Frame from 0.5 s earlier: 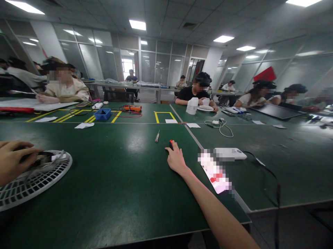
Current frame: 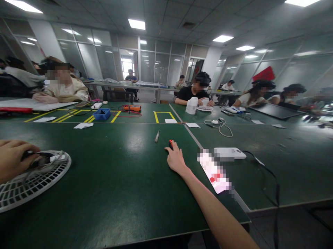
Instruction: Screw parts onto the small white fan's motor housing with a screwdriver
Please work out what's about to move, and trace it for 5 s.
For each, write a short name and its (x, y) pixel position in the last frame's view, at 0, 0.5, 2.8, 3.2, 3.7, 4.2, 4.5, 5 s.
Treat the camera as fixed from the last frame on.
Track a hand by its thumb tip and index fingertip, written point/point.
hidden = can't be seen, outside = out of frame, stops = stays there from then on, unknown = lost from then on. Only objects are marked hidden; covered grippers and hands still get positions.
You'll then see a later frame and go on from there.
white fan grille with motor: hidden (34, 176) hidden (83, 161) (129, 156) (137, 156) stops
right hand: (171, 156)/(165, 150) (171, 156)/(164, 150) (146, 165)/(148, 153) (146, 165)/(148, 152) (161, 152)/(153, 149) (162, 152)/(153, 151) (163, 151)/(155, 152) (164, 147)/(160, 139)

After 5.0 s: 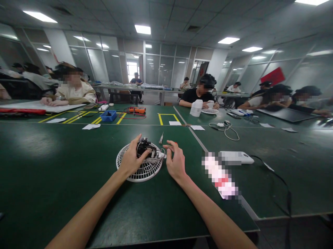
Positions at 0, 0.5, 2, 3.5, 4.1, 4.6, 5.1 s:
red and black screwdriver: (180, 152) (180, 152) (180, 152) (177, 148) (176, 150) (167, 150) (169, 146)
left hand: (149, 150)/(141, 135) (148, 150)/(142, 134) (153, 156)/(158, 153) (147, 156)/(150, 154) (148, 156)/(150, 155) (147, 154)/(148, 154) (144, 151)/(145, 150)
right hand: (169, 149)/(165, 142) (164, 152)/(160, 142) (159, 156)/(155, 144) (176, 149)/(175, 144) (174, 148)/(177, 139) (174, 148)/(174, 138) (178, 145)/(181, 140)

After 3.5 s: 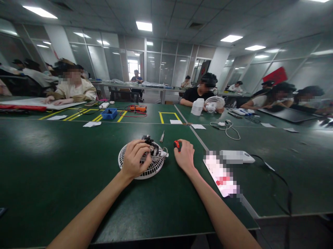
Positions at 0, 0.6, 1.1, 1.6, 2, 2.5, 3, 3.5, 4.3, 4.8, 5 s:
red and black screwdriver: (178, 147) (177, 148) (169, 148) (171, 144) (173, 142) (174, 142) (173, 143) (174, 143) (180, 145) stops
left hand: (148, 153)/(151, 151) (149, 154)/(151, 153) (148, 152)/(149, 151) (145, 149)/(146, 148) (145, 149)/(146, 147) (146, 149)/(147, 147) (147, 149)/(147, 149) (147, 149)/(147, 148) (150, 149)/(144, 135) (149, 147)/(142, 137) (149, 147)/(141, 138)
right hand: (177, 148)/(176, 142) (175, 146)/(178, 137) (175, 146)/(175, 136) (179, 143)/(182, 138) (181, 142)/(184, 140) (181, 142)/(185, 140) (180, 143)/(184, 139) (180, 143)/(184, 139) (187, 139)/(190, 143) stops

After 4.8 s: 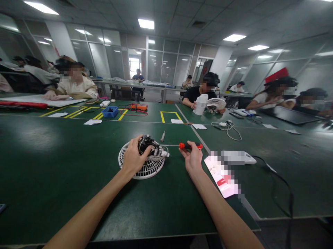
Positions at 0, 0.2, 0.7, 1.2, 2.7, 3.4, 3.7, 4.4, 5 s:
right hand: (187, 140)/(192, 144) (187, 140)/(192, 144) (188, 141)/(192, 144) (186, 142)/(190, 144) (185, 141)/(187, 145) stops

